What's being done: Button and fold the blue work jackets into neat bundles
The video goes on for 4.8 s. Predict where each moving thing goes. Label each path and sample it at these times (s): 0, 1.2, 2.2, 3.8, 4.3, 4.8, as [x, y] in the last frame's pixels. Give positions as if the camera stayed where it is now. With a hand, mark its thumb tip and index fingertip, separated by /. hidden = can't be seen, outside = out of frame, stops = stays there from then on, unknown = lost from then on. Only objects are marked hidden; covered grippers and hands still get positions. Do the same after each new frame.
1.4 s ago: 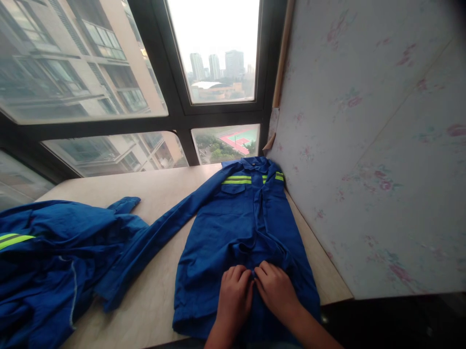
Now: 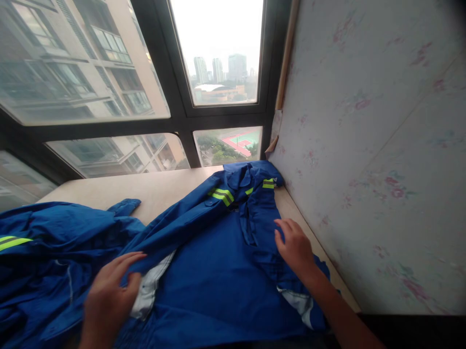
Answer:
blue work jacket with reflective stripes: [222, 262] [225, 246] [207, 252] hidden hidden [28, 269]
left hand: [137, 267]/[145, 257] [231, 205]/[233, 200] [127, 193]/[127, 193] unknown
right hand: [279, 231]/[274, 223] [237, 202]/[238, 206] [264, 177]/[263, 185] [249, 237]/[245, 237] [257, 245]/[251, 247] [256, 231]/[250, 221]

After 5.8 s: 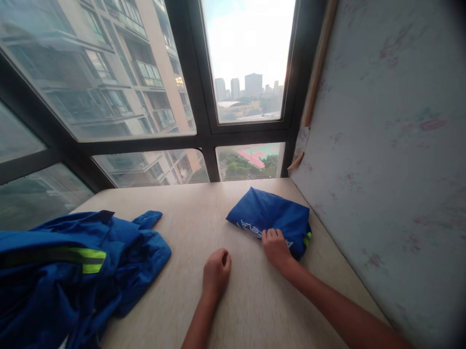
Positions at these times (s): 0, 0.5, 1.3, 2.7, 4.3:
blue work jacket with reflective stripes: [270, 219] [247, 267] [246, 264] [250, 259] [232, 272]
left hand: [229, 256]/[229, 262] [183, 270]/[183, 262] [210, 274]/[212, 264] [213, 272]/[212, 262] [190, 340]/[192, 325]
right hand: [267, 239]/[264, 236] [249, 256]/[249, 264] [245, 294]/[248, 259] [316, 242]/[314, 236] [266, 234]/[264, 226]

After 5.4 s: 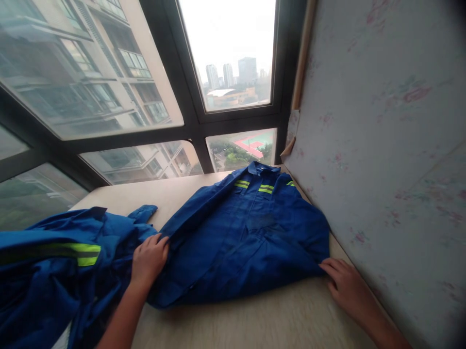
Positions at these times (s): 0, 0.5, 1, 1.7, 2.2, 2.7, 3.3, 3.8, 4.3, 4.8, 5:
blue work jacket with reflective stripes: [244, 238] [235, 242] [248, 258] [246, 262] [243, 268] [224, 263] [238, 260] [232, 248] [237, 243] [238, 245] [233, 252]
left hand: [167, 243]/[169, 238] [168, 242]/[170, 236] [185, 271]/[187, 252] [206, 297]/[214, 279] [196, 344]/[212, 322] [133, 320]/[149, 312] [170, 290]/[181, 277] [259, 220]/[265, 215] [282, 211]/[277, 210] [267, 218]/[265, 219] [233, 237]/[234, 241]
right hand: [332, 276]/[316, 267] [281, 246]/[271, 234] [325, 321]/[317, 333] [263, 316]/[252, 310] [234, 261]/[223, 256] [242, 216]/[242, 208] [290, 214]/[286, 208] [287, 210]/[286, 210] stops

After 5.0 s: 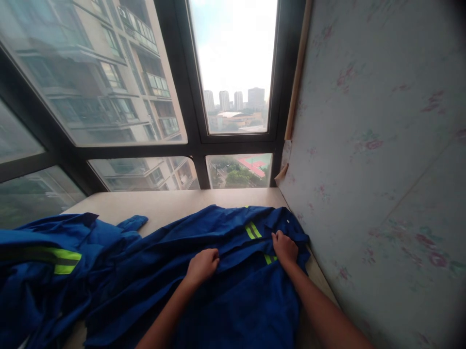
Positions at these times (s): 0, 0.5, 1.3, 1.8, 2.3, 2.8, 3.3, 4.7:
blue work jacket with reflective stripes: [215, 276] [208, 293] [209, 302] [211, 305] stops
left hand: [217, 259]/[218, 263] outside [70, 345]/outside outside outside outside outside [74, 346]/[76, 340]
right hand: [274, 234]/[276, 239] [272, 236]/[275, 241] [272, 237]/[275, 243] [272, 237]/[276, 243] [273, 238]/[276, 243] [273, 238]/[276, 243] [273, 237]/[276, 242] [284, 226]/[285, 230]

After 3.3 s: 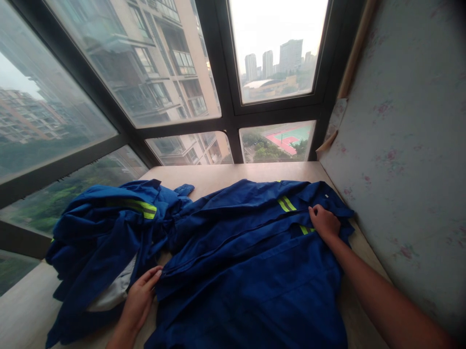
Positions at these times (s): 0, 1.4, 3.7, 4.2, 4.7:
blue work jacket with reflective stripes: [253, 255] [266, 248] hidden hidden [154, 205]
left hand: [165, 272]/[163, 266] [164, 260]/[164, 257] unknown
right hand: [310, 208]/[313, 213] [324, 198]/[324, 202] [271, 239]/[263, 236] [270, 244]/[264, 243] [268, 243]/[264, 242]

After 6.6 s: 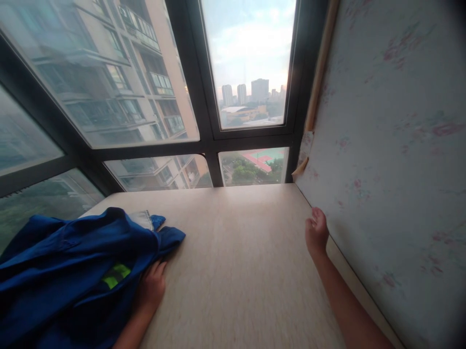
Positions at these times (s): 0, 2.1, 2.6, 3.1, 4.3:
blue work jacket with reflective stripes: [80, 271] hidden [164, 256] [235, 281] [245, 328]
right hand: [310, 220]/[315, 208] [294, 235]/[292, 227] [294, 235]/[293, 226] [294, 235]/[293, 226] [281, 250]/[277, 234]

